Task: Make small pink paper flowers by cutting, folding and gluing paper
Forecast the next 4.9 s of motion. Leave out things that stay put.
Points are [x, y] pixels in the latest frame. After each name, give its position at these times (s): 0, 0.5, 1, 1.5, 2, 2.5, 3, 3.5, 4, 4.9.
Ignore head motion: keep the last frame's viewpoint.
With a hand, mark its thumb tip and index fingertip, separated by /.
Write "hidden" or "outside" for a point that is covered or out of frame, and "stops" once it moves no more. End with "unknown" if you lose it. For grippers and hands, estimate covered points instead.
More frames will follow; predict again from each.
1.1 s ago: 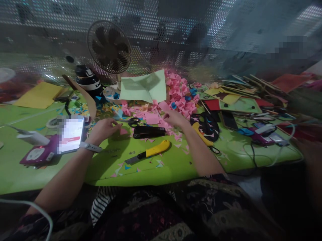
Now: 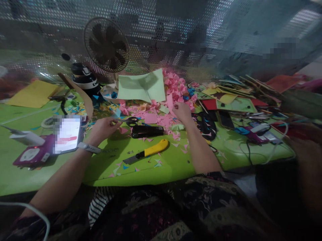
pink paper strip: [170, 102] [157, 91] [126, 120] [125, 112] [130, 113] [129, 115] [130, 116] [135, 123] [130, 117] [138, 101]
left hand: [122, 123]/[118, 126] [127, 119]/[128, 122] [125, 118]/[123, 118] [127, 121]/[125, 116] [128, 122]/[129, 121] [130, 122]/[130, 125] [131, 122]/[130, 127] [136, 129]/[135, 132] [136, 132]/[136, 133] [118, 116]/[122, 113]
right hand: [174, 109]/[172, 108] [158, 104]/[155, 102] [132, 133]/[127, 134] [135, 123]/[135, 124] [136, 119]/[139, 121] [135, 121]/[139, 122] [136, 119]/[141, 117] [136, 118]/[142, 122] [132, 124]/[139, 126] [138, 117]/[144, 124]

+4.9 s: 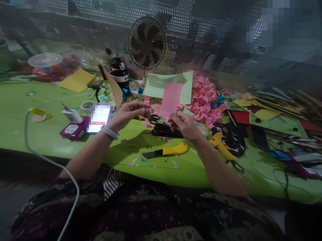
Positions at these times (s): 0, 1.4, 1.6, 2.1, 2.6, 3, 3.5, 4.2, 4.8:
pink paper strip: [171, 99] [135, 99] [138, 103] [137, 100] [138, 100] [139, 101] [146, 105] [147, 104] [150, 107]
black-handled scissors: [153, 119] [156, 115] [165, 110] [165, 117] [163, 120] [163, 120] [168, 115] stops
left hand: [148, 111]/[150, 108] [138, 99]/[136, 101] [140, 102]/[136, 102] [135, 102]/[135, 101] [137, 103]/[138, 99] [138, 103]/[139, 101] [148, 109]/[146, 106] [148, 110]/[146, 105] [150, 113]/[148, 109]
right hand: [168, 115]/[169, 123] [161, 120]/[163, 118] [167, 116]/[170, 114] [168, 117]/[164, 127] [165, 120]/[160, 129] [166, 119]/[161, 129] [171, 114]/[165, 122] stops

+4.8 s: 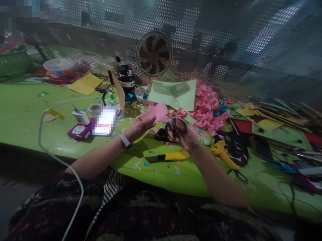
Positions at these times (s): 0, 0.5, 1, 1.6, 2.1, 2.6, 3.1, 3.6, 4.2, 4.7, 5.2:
pink paper strip: [155, 112] [157, 114] [157, 118] [162, 126] [163, 121] [160, 120] [162, 123] stops
black-handled scissors: [173, 122] [173, 119] [188, 123] hidden hidden [190, 130] stops
small pink paper square: hidden hidden hidden [146, 141] [139, 137] stops
left hand: [155, 118]/[152, 114] [156, 119]/[154, 115] [157, 118]/[155, 118] [156, 129]/[153, 131] [155, 116]/[154, 119] [159, 121]/[159, 123] [160, 123]/[164, 124] [163, 127]/[165, 126] [163, 127]/[165, 128] [165, 132]/[164, 132] [163, 133]/[163, 130]
right hand: [175, 119]/[170, 128] [177, 117]/[172, 126] [188, 127]/[191, 129] [165, 127]/[168, 130] [163, 127]/[164, 112] [162, 131]/[160, 127] [164, 124]/[168, 127] [164, 124]/[168, 128] [166, 123]/[170, 125] [165, 124]/[168, 129] [162, 125]/[171, 133]

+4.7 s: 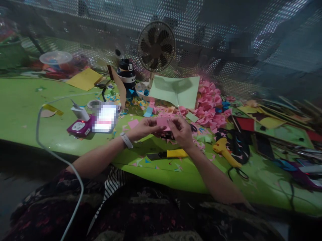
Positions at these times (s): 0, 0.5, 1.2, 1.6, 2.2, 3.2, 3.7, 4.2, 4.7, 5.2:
pink paper strip: [164, 123] [163, 121] [163, 120] [164, 120] [161, 122] [151, 111] [149, 108] stops
black-handled scissors: [193, 128] [193, 128] [193, 128] [193, 128] [189, 126] [183, 117] [171, 124] stops
left hand: [167, 129]/[166, 129] [165, 130]/[165, 127] [164, 129]/[164, 126] [159, 126]/[159, 122] [161, 121]/[157, 121] [152, 110]/[150, 110] [148, 107]/[148, 106] stops
right hand: [167, 121]/[170, 126] [164, 122]/[173, 131] [165, 122]/[171, 128] [167, 122]/[173, 127] [190, 126]/[192, 128] [183, 123]/[183, 124] [175, 126]/[172, 134] [174, 126]/[172, 133] [175, 125]/[172, 133] [178, 124]/[172, 133]

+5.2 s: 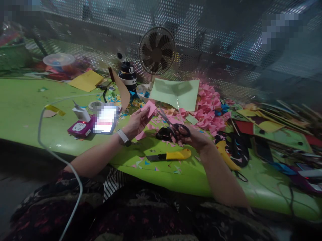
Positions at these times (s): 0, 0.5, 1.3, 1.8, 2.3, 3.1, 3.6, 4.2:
pink paper strip: [149, 109] [154, 112] [155, 113] [154, 116] [155, 120] [156, 118] [160, 126] [162, 122]
black-handled scissors: [173, 126] [171, 123] [171, 122] [184, 114] [190, 129] [192, 129] stops
left hand: [148, 108]/[148, 106] [154, 112]/[152, 111] [158, 114]/[153, 115] [159, 116]/[153, 118] [162, 118]/[152, 124] [159, 113]/[152, 120] [163, 121]/[159, 125] [165, 127]/[166, 124]
right hand: [177, 127]/[172, 135] [176, 125]/[169, 132] [176, 124]/[172, 133] [181, 119]/[184, 122] [189, 124]/[190, 125] [180, 121]/[180, 116] [164, 130]/[159, 126] [166, 124]/[169, 125]

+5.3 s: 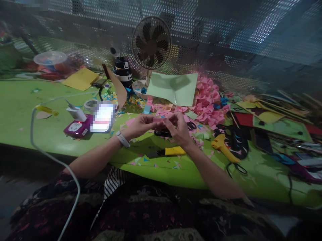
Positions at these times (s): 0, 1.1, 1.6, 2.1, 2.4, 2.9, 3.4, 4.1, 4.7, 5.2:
left hand: [163, 124]/[164, 123] [160, 123]/[157, 124] [158, 116]/[157, 115] [159, 120]/[156, 122] [159, 120]/[157, 123] [161, 121]/[159, 119] [161, 122]/[163, 118] [162, 121]/[163, 119] [162, 124]/[162, 123] [162, 126]/[162, 123]
right hand: [164, 119]/[169, 120] [162, 122]/[165, 126] [162, 121]/[164, 127] [166, 126]/[161, 122] [164, 128]/[158, 127] [162, 123]/[160, 124] [163, 119]/[165, 120] [162, 120]/[164, 122] [165, 119]/[168, 124] [163, 121]/[166, 127]

